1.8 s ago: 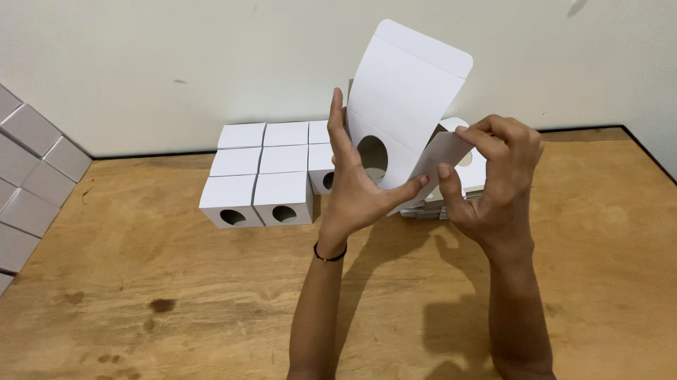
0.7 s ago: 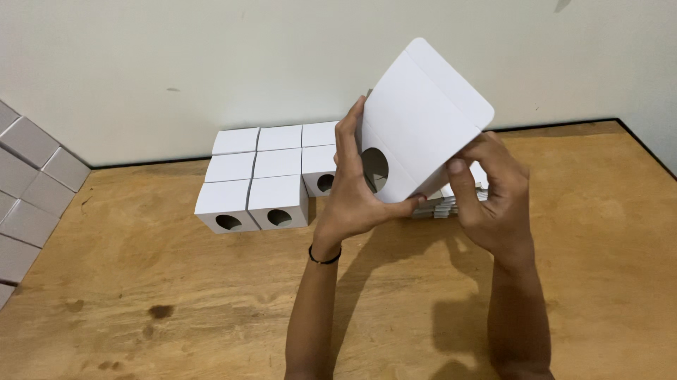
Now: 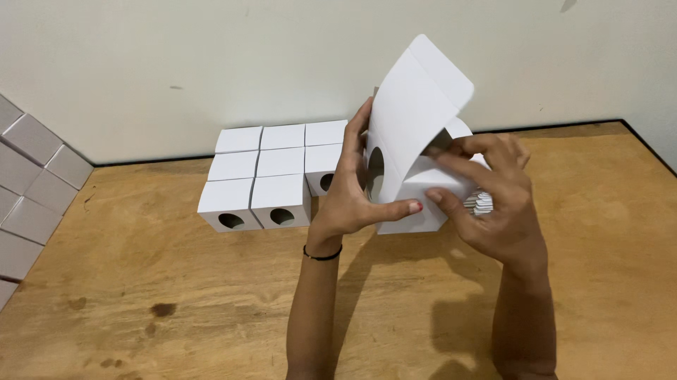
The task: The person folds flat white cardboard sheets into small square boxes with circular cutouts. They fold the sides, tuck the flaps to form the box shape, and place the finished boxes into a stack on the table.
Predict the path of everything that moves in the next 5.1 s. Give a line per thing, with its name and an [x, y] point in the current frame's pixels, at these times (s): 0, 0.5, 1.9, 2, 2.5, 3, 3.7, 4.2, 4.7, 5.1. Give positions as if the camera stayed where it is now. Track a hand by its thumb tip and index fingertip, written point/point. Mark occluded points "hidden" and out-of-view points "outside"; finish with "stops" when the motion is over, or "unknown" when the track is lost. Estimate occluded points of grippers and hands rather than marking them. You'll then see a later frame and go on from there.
white cardboard box with round cutout: [413, 171] [409, 170] [418, 173] [414, 171] [415, 175] [415, 193] [421, 223] [426, 239] [433, 244] [434, 243]
left hand: [419, 205]/[370, 99] [415, 202]/[362, 99] [422, 209]/[377, 100] [418, 207]/[373, 99] [407, 206]/[376, 102] [393, 217]/[397, 118] [392, 249]/[431, 159] [397, 278]/[433, 153] [404, 281]/[437, 165] [406, 282]/[439, 166]
right hand: [428, 188]/[435, 156] [428, 183]/[432, 173] [435, 183]/[443, 204] [448, 176]/[441, 191] [455, 177]/[468, 211] [465, 199]/[441, 187] [473, 166]/[462, 148] [476, 187]/[503, 195] [458, 192]/[465, 194] [453, 194]/[458, 189]

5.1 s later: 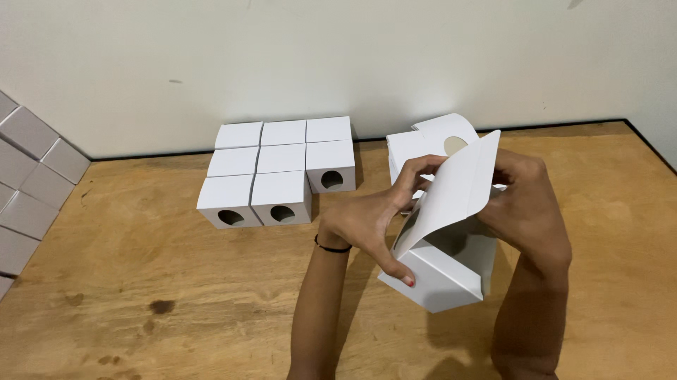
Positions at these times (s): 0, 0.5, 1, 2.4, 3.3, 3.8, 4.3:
white cardboard box with round cutout: [440, 241] [443, 239] [444, 238] [434, 233] [419, 220] [413, 221] [409, 215]
left hand: [412, 281]/[447, 163] [419, 279]/[448, 155] [421, 279]/[445, 154] [413, 270]/[442, 153] [398, 212]/[440, 171] [391, 221]/[430, 170] [384, 221]/[420, 163]
right hand: [459, 192]/[465, 187] [481, 184]/[456, 157] [491, 190]/[496, 192] [454, 199]/[450, 201] [463, 183]/[457, 172] [467, 196]/[464, 164] [465, 191]/[460, 194]

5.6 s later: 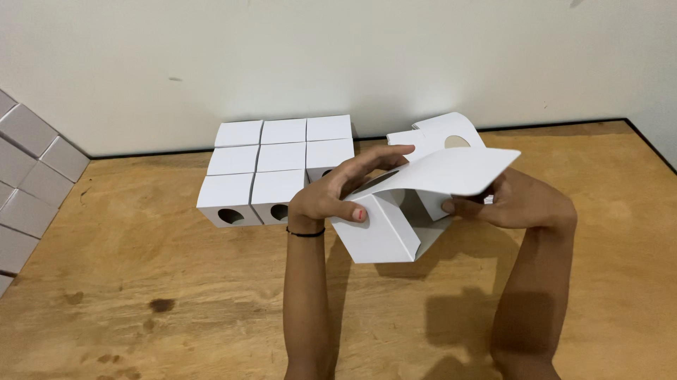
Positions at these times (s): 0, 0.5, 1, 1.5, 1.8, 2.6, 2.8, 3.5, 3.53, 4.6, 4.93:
white cardboard box with round cutout: [398, 209] [402, 218] [411, 202] [429, 178] [427, 181] [422, 167] [418, 165] [427, 158] [428, 158] [426, 166] [423, 165]
left hand: [365, 216]/[408, 151] [372, 219]/[421, 168] [358, 184]/[403, 166] [376, 145]/[390, 123] [392, 201]/[389, 126] [381, 155]/[398, 132] [387, 138]/[393, 126] [410, 178]/[404, 140] [412, 177]/[405, 141] [424, 178]/[423, 165] [422, 172]/[418, 166]
right hand: [449, 207]/[442, 185] [449, 193]/[440, 187] [458, 162]/[452, 158] [456, 198]/[470, 125] [453, 200]/[465, 126] [445, 180]/[461, 141] [437, 180]/[453, 142] [452, 161]/[457, 135] [451, 162]/[456, 139] [424, 178]/[430, 170] [421, 175]/[426, 169]

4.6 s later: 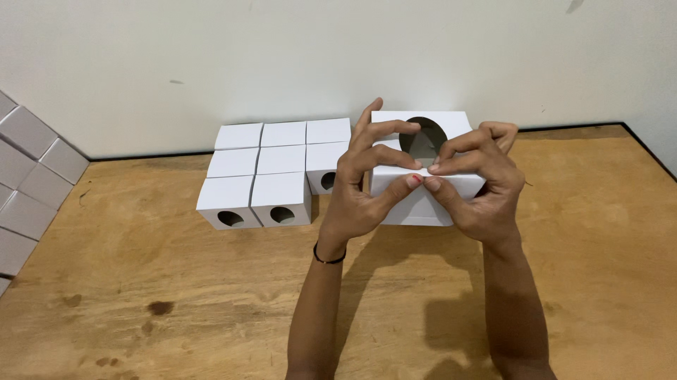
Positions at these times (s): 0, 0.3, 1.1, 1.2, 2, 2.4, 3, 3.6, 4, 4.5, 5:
white cardboard box with round cutout: [424, 169] [421, 168] [419, 164] [417, 165] [415, 166] [412, 165] [408, 168] [405, 173] [415, 168] [426, 160] [433, 163]
left hand: [422, 180]/[421, 168] [421, 175]/[416, 169] [395, 162]/[405, 161] [393, 162]/[403, 160] [371, 141]/[394, 150] [373, 139]/[391, 148] [397, 145]/[391, 157] [376, 128]/[376, 140] [385, 139]/[387, 124] [421, 177]/[395, 104] [423, 164]/[407, 119]
right hand: [423, 181]/[429, 172] [420, 178]/[424, 172] [458, 163]/[448, 160] [459, 162]/[446, 160] [486, 143]/[445, 123] [467, 141]/[435, 139] [467, 137]/[433, 142] [401, 202]/[399, 149] [416, 215]/[409, 157] [459, 175]/[447, 129] [452, 164]/[443, 131]

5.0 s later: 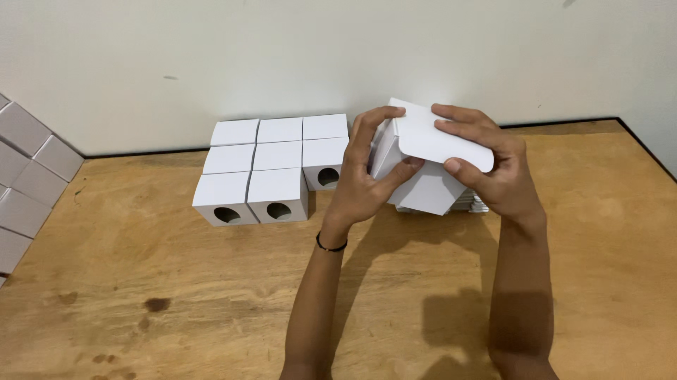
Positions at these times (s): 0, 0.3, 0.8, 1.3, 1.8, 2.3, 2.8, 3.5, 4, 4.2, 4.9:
white cardboard box with round cutout: [428, 158] [431, 160] [432, 163] [423, 165] [421, 166] [416, 168] [417, 168] [413, 164] [409, 164] [421, 162] [419, 166]
left hand: [418, 159]/[402, 114] [422, 159]/[403, 120] [418, 155]/[411, 128] [412, 146]/[414, 140] [414, 144]/[414, 144] [410, 142]/[411, 145] [415, 146]/[414, 141] [365, 130]/[402, 132] [351, 128]/[394, 129] [403, 157]/[383, 91] [415, 177]/[397, 105]
right hand: [447, 160]/[438, 126] [447, 158]/[434, 131] [442, 162]/[442, 134] [425, 153]/[424, 139] [419, 150]/[422, 141] [407, 153]/[413, 142] [419, 142]/[421, 144] [459, 130]/[434, 131] [455, 131]/[430, 123] [479, 122]/[448, 116] [432, 144]/[427, 129]

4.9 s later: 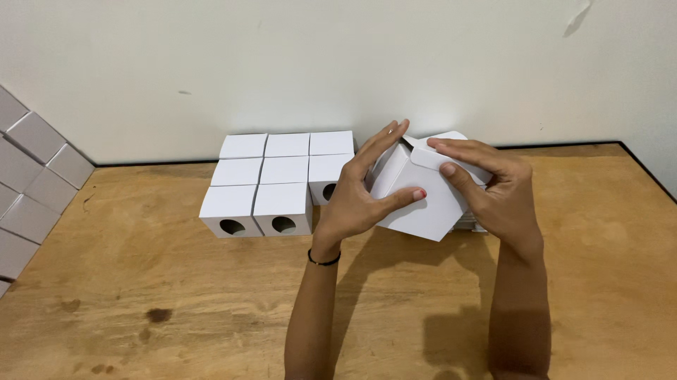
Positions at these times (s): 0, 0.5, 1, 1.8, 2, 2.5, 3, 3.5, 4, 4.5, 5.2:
white cardboard box with round cutout: [428, 187] [421, 192] [428, 181] [444, 137] [427, 142] [418, 166] [359, 188] [337, 209] [335, 206] stops
left hand: [424, 197]/[408, 127] [422, 200]/[414, 136] [412, 176]/[406, 132] [413, 162]/[377, 104] [423, 179]/[380, 104] [372, 154]/[371, 127] [341, 208]/[330, 162] [318, 226]/[316, 201] [313, 222]/[313, 196] [302, 220]/[305, 196] [300, 217]/[304, 201]
right hand: [441, 165]/[437, 151] [440, 175]/[435, 165] [449, 171]/[451, 144] [436, 171]/[502, 103] [447, 169]/[479, 108] [457, 158]/[457, 115] [374, 187]/[372, 167] [352, 220]/[351, 201] [354, 218]/[350, 196] stops

